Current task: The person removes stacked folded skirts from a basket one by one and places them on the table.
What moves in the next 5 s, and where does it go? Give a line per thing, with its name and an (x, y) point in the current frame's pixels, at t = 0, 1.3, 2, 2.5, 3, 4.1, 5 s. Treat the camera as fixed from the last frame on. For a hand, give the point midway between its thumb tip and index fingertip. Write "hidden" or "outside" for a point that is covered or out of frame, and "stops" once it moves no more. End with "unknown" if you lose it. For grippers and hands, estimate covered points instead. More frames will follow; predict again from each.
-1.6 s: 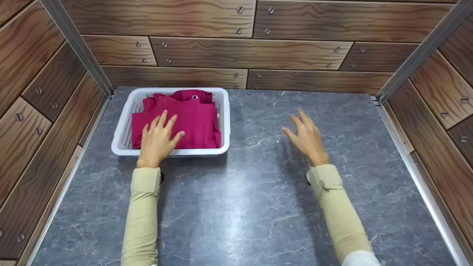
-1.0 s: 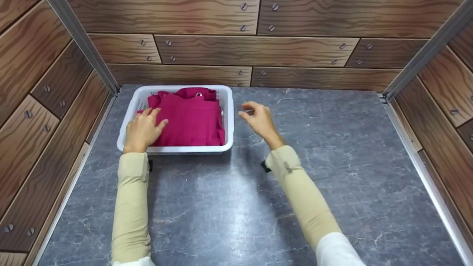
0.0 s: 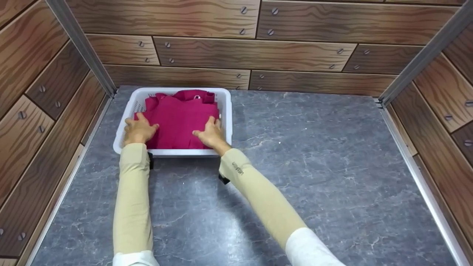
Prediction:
magenta folded skirt: (180, 122) (180, 122) (180, 122) (180, 122) (179, 122) (195, 105) (228, 95)
left hand: (159, 125) (163, 126) (168, 126) (172, 130) (170, 129) (183, 112) (214, 102)
right hand: (211, 128) (214, 128) (215, 124) (204, 131) (208, 131) (226, 113) (257, 106)

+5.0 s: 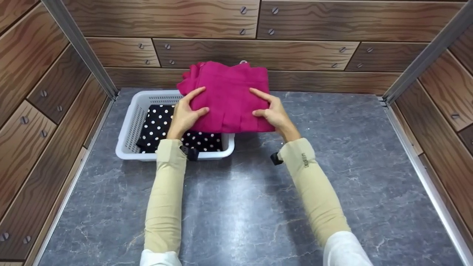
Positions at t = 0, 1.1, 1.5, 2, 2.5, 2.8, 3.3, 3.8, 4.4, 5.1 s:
magenta folded skirt: (228, 97) (262, 94) (270, 95) (270, 101) (272, 115) stops
left hand: (214, 104) (250, 101) (259, 102) (262, 108) (266, 122) (270, 126) (257, 114) (236, 114) (217, 115) (198, 119)
right hand: (258, 107) (290, 104) (297, 106) (297, 110) (307, 122) (308, 124) (297, 114) (275, 113) (253, 116) (237, 117)

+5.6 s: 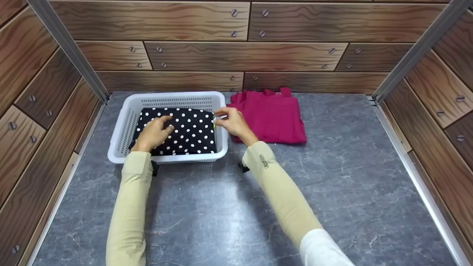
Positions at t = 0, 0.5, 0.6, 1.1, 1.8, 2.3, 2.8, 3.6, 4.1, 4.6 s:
left hand: (181, 126) (173, 126) (172, 126) (165, 131) (156, 134) (156, 132) (156, 136) (162, 132) (161, 130) (166, 136)
right hand: (222, 122) (214, 125) (212, 125) (206, 134) (208, 138) (210, 136) (208, 136) (209, 131) (205, 136) (204, 135)

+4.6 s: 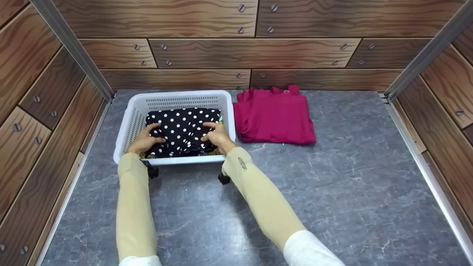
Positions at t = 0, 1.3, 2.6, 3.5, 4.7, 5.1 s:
black polka-dot folded skirt: (182, 132) (189, 116) (237, 120) (265, 129) (285, 164) (283, 170)
left hand: (171, 136) (170, 117) (216, 120) (242, 130) (265, 164) (261, 169)
right hand: (211, 136) (224, 119) (271, 127) (299, 138) (317, 169) (315, 174)

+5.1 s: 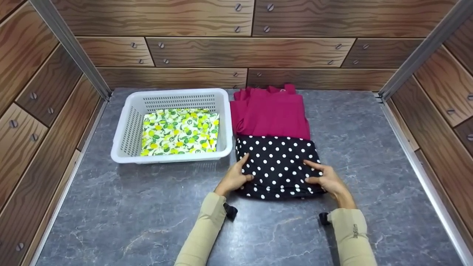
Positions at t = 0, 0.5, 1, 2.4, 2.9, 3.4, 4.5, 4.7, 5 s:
left hand: (257, 167) (257, 161) (253, 161) (207, 132) (187, 125) (170, 125) (162, 129) (162, 132) (160, 135)
right hand: (310, 171) (310, 165) (315, 159) (246, 125) (230, 121) (216, 122) (211, 128) (212, 131) (214, 132)

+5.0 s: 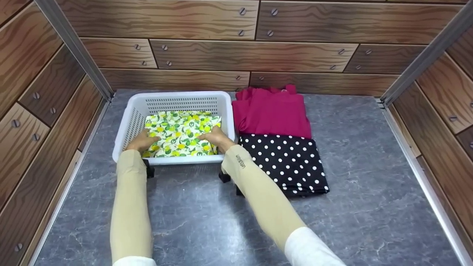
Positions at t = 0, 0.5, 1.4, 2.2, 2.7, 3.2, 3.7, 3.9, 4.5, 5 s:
lemon-print folded skirt: (183, 134) (183, 134) (184, 131) (204, 119) (226, 121) (244, 125) (265, 131) (274, 136) (304, 144) (323, 151)
left hand: (162, 137) (165, 136) (172, 129) (189, 120) (210, 123) (226, 126) (245, 131) (255, 134) (284, 142) (300, 149)
right hand: (216, 135) (208, 141) (213, 130) (237, 122) (259, 125) (277, 131) (298, 137) (307, 141) (336, 149) (352, 153)

